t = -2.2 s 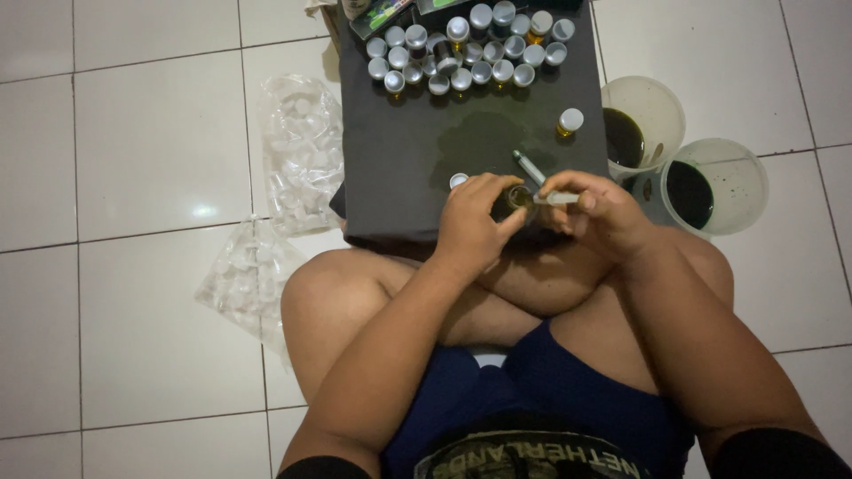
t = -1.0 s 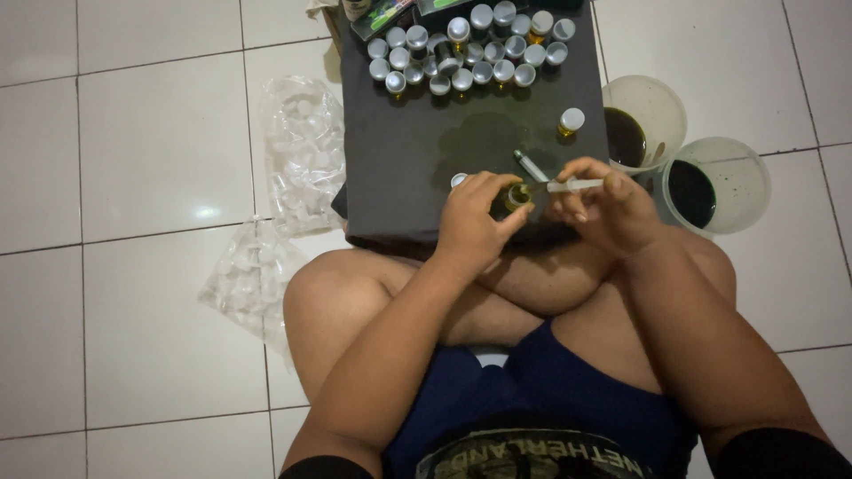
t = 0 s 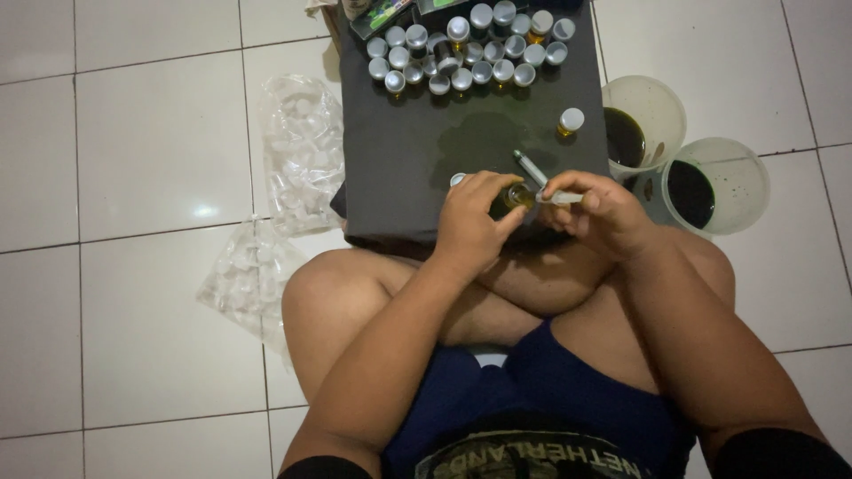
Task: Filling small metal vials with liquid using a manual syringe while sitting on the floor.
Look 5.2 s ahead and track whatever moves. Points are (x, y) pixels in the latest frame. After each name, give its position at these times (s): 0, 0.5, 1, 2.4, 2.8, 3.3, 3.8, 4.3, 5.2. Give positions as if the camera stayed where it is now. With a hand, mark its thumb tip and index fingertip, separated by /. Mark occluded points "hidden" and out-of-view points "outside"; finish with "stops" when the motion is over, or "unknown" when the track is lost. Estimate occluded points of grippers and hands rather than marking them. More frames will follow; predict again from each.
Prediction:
right hand: (588, 194)/(544, 189) (587, 196)/(546, 183) (580, 211)/(543, 193) (582, 202)/(542, 195) (582, 208)/(546, 188) (576, 210)/(540, 196) (580, 200)/(544, 184) (581, 197)/(544, 191) (588, 182)/(542, 183)

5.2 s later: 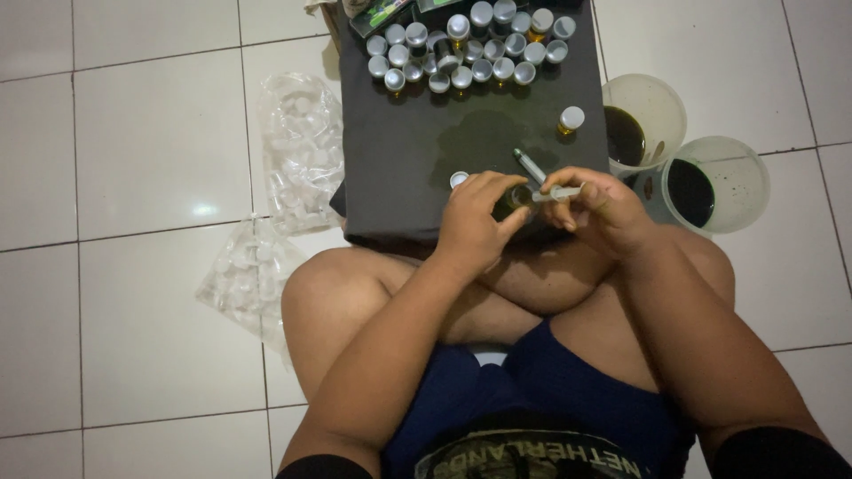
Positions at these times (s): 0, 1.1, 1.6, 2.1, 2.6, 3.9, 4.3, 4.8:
small open glass vial: (515, 197) (514, 195) (516, 196) (515, 196) (516, 195) (507, 179) (500, 145) (496, 126)
clear plastic syringe: (559, 194) (560, 196) (561, 192) (561, 197) (562, 188) (548, 183) (532, 154) (520, 121)
left hand: (526, 212)/(524, 182) (525, 212)/(521, 182) (527, 212)/(522, 184) (525, 211)/(520, 182) (527, 212)/(520, 184) (515, 193)/(513, 165) (508, 161)/(508, 131) (502, 142)/(496, 108)
right hand: (589, 181)/(542, 182) (586, 193)/(545, 189) (592, 181)/(548, 179) (580, 198)/(546, 190) (594, 179)/(555, 173) (577, 182)/(542, 167) (558, 157)/(528, 134) (538, 115)/(511, 111)

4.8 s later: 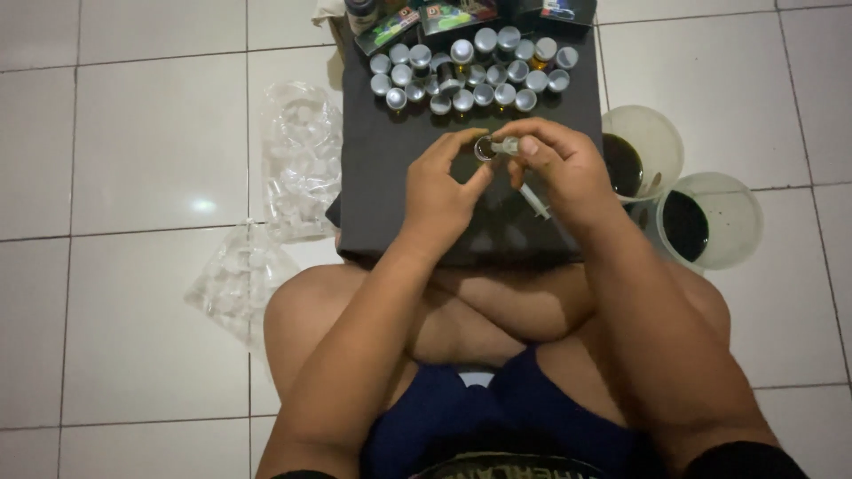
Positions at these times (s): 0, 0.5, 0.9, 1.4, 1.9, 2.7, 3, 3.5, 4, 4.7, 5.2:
small open glass vial: (483, 149) (472, 141) (460, 149) (463, 138) (480, 152) (477, 145) (482, 140) (484, 147) (484, 152) stops
clear plastic syringe: (506, 146) (493, 144) (481, 140) (478, 131) (502, 148) (498, 158) (499, 157) (505, 146) (499, 164) (496, 164) (498, 156)
left hand: (488, 165)/(484, 132) (481, 156)/(478, 121) (470, 167)/(466, 130) (477, 156)/(470, 120) (496, 164)/(495, 121) (490, 161)/(487, 125) (490, 161)/(489, 122) (491, 164)/(492, 132) stops
right hand: (523, 143)/(498, 137) (503, 141)/(481, 131) (496, 131)/(472, 129) (485, 129)/(473, 126) (502, 155)/(495, 134) (491, 169)/(484, 146) (496, 164)/(488, 147) (521, 140)/(499, 135) (494, 174)/(486, 155) (495, 171)/(484, 162) (510, 152)/(488, 143)

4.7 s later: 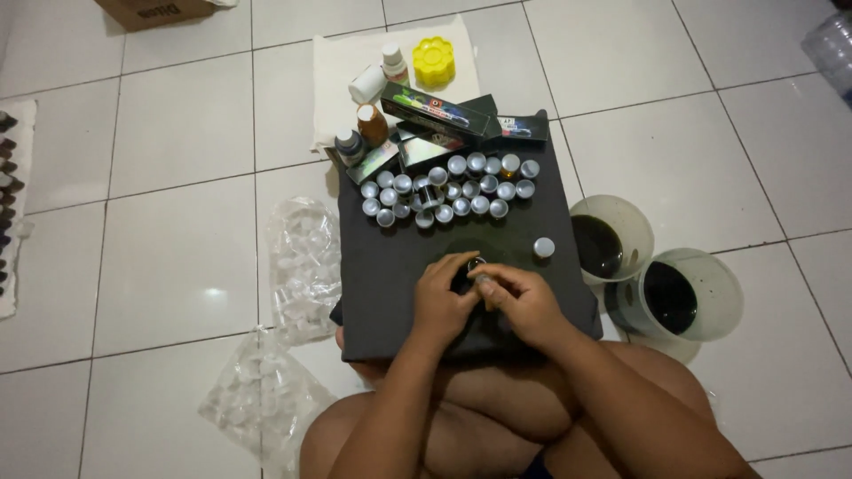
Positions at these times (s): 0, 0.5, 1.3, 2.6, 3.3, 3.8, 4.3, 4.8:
right hand: (482, 285)/(472, 276) (492, 269)/(473, 260) (492, 269)/(476, 265) (486, 276)/(472, 270) (484, 276)/(471, 272) (486, 275)/(472, 269) (489, 270)/(473, 267) (493, 266)/(475, 266)

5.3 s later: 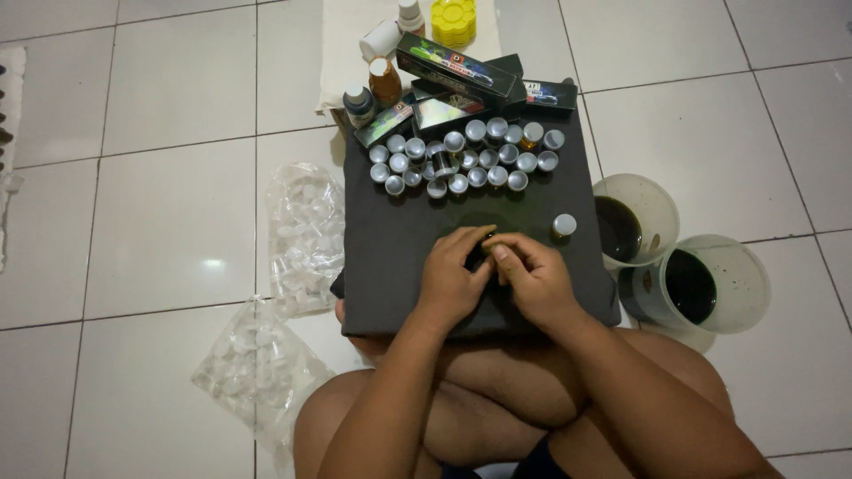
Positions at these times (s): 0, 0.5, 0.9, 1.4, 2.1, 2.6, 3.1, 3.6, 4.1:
small open glass vial: (483, 245) (482, 243) (486, 244) (484, 247) (489, 245) (495, 243) (476, 254) (460, 304) (466, 344)
clear plastic syringe: (494, 247) (492, 248) (498, 245) (499, 246) (504, 248) (513, 249) (587, 310) (675, 414) (653, 386)
left hand: (489, 262)/(492, 229) (491, 259)/(492, 226) (489, 260)/(492, 228) (491, 262)/(494, 228) (495, 258)/(495, 232) (498, 259)/(496, 233) (485, 263)/(474, 240) (472, 317)/(460, 293) (479, 358)/(467, 332)
right hand: (499, 249)/(483, 245) (494, 252)/(484, 244) (501, 241)/(487, 241) (503, 243)/(492, 241) (507, 243)/(497, 241) (522, 251)/(508, 248) (584, 328)/(575, 310) (660, 408)/(663, 386) (636, 394)/(641, 373)

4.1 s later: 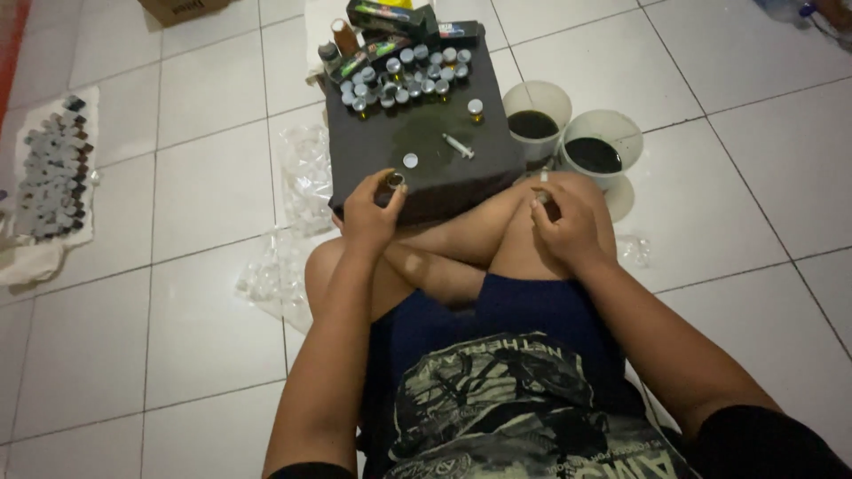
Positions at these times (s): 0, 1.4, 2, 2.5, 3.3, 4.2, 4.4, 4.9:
small open glass vial: (394, 181) (407, 159) (409, 159) (412, 159) (411, 158) (411, 150) (407, 145) (401, 147)
clear plastic syringe: (545, 194) (580, 133) (581, 148) (579, 153) (534, 100) (495, 133) stops
left hand: (405, 191)/(394, 173) (416, 168)/(409, 152) (417, 169)/(411, 151) (416, 170)/(412, 150) (415, 169)/(410, 150) (413, 165)/(409, 141) (409, 161)/(408, 137) (402, 158)/(401, 136)
right hand: (533, 204)/(534, 187) (574, 139)/(586, 133) (592, 137)/(602, 142) (583, 150)/(591, 156) (546, 99)/(544, 97) (515, 135)/(510, 126) (512, 136)/(508, 128) (511, 137)/(506, 133)

